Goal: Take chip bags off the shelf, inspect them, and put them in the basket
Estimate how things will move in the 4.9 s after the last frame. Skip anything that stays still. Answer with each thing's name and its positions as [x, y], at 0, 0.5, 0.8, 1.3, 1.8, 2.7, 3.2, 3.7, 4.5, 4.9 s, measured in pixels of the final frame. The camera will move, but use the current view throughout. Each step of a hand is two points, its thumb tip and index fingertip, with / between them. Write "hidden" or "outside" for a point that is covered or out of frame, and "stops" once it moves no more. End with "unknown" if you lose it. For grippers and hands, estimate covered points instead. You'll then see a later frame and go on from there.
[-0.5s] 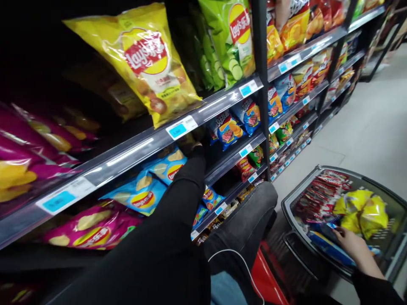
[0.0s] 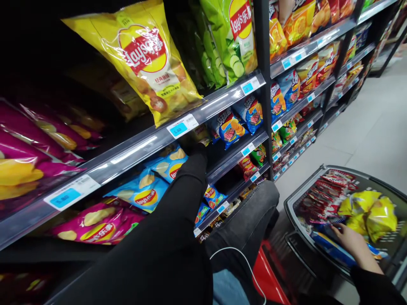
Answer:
yellow Lay's chip bag: hidden [199, 140] [215, 157] [327, 216] [327, 219] [315, 204] [312, 226] [313, 199] [310, 206] [312, 214]
right hand: [331, 226]/[331, 229] [331, 227]/[331, 231] [332, 228]/[331, 230] [384, 234]/[349, 216] [353, 235]/[359, 225] [342, 221]/[354, 224] [330, 239]/[338, 228] [314, 209]/[335, 203] [321, 217]/[321, 206] [318, 216]/[323, 211]

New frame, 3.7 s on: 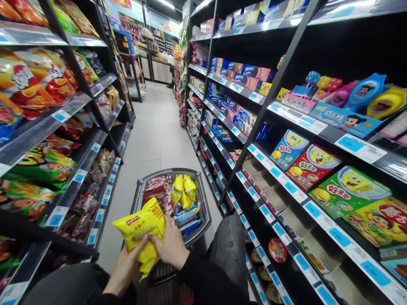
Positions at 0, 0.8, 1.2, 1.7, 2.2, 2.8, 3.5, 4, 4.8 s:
yellow Lay's chip bag: [144, 232] [147, 242] [154, 245] [158, 249] [154, 255] [147, 255] [142, 244] [140, 235] [93, 291]
left hand: [152, 236]/[147, 229] [141, 241]/[142, 232] [148, 239]/[153, 234] [154, 239]/[159, 231] [155, 242]/[162, 233] [149, 244]/[153, 240] [119, 239]/[121, 246] [94, 243]/[106, 240] outside
right hand: [150, 240]/[162, 216] [160, 239]/[155, 230] [158, 241]/[160, 231] [158, 239]/[167, 232] [164, 233]/[166, 235] [151, 249]/[153, 247] [159, 237]/[164, 223] [175, 221]/[175, 213] [148, 249]/[155, 249]

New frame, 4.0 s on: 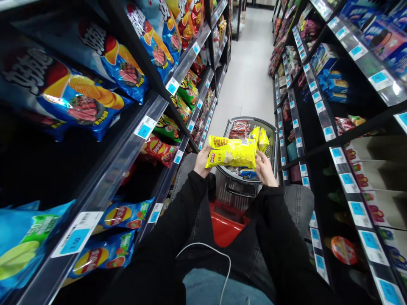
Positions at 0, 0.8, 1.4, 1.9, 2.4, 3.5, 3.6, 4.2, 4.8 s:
yellow Lay's chip bag: [231, 153] [211, 169] [187, 198] [194, 196] stops
left hand: [211, 143]/[214, 146] [181, 165]/[176, 174] [172, 197]/[171, 189] [207, 183]/[205, 183] [209, 184]/[206, 181] [184, 195]/[186, 191] [182, 193]/[185, 191] [187, 188]/[185, 188] [176, 193]/[175, 195]
right hand: [256, 157]/[255, 151] [238, 165]/[241, 168] [210, 186]/[213, 189] [212, 188]/[213, 186] [212, 182]/[216, 188] [213, 183]/[216, 188] [213, 182]/[216, 188] [214, 180]/[217, 185] [216, 178]/[218, 183]

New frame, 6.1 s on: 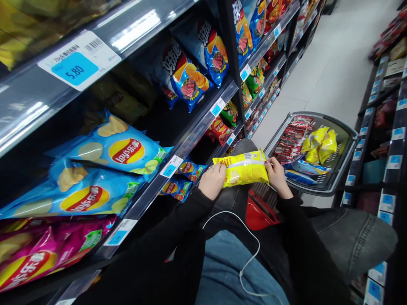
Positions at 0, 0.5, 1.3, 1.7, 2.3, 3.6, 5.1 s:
yellow Lay's chip bag: [315, 140] [315, 140] [315, 140] [315, 140] [315, 140] [315, 140] [323, 128]
yellow Lay's chip bag: [241, 169] [244, 171] [245, 174] [243, 172] [246, 173] [246, 163] [317, 120]
left hand: [223, 170]/[223, 169] [227, 167]/[228, 170] [227, 169]/[227, 171] [222, 171]/[220, 168] [224, 172]/[218, 166] [228, 160]/[226, 158] [325, 119]/[315, 115]
right hand: [266, 162]/[266, 166] [267, 162]/[268, 167] [266, 161]/[267, 166] [266, 162]/[266, 166] [267, 161]/[268, 165] [277, 158]/[276, 158] [314, 131]/[321, 129]

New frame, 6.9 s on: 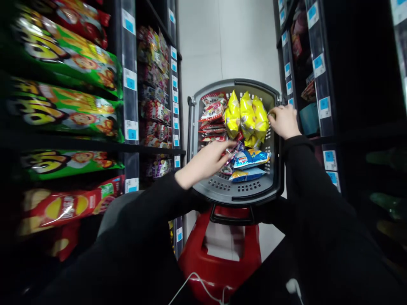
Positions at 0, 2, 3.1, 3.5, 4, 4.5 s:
light blue Lay's chip bag: hidden hidden hidden outside [340, 269] [326, 251]
gray shopping basket: [235, 142] [255, 168] [241, 261] [241, 261] [235, 201] [233, 170]
right hand: [266, 117]/[269, 114] [239, 220]/[235, 212] outside/[193, 259] outside [368, 300]/[337, 253] [353, 280]/[326, 236]

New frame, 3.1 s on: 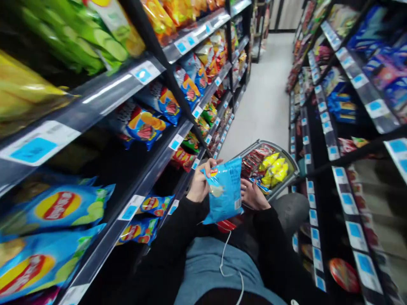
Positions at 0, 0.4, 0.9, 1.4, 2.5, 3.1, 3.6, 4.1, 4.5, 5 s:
light blue Lay's chip bag: [224, 191] [243, 213] [302, 211] [297, 206] [244, 176] [241, 174] [242, 177] [245, 179] stops
gray shopping basket: [262, 171] [262, 171] [261, 167] [260, 163] [256, 169] stops
left hand: [213, 172]/[207, 175] [233, 188]/[233, 183] unknown
right hand: [246, 182]/[240, 179] [252, 215]/[250, 202] [309, 217]/[302, 208] [305, 211]/[300, 204] [259, 182]/[262, 178] [258, 180]/[261, 179] [261, 179]/[263, 181] [263, 180]/[266, 181] [269, 180]/[272, 178] [266, 181]/[268, 179]

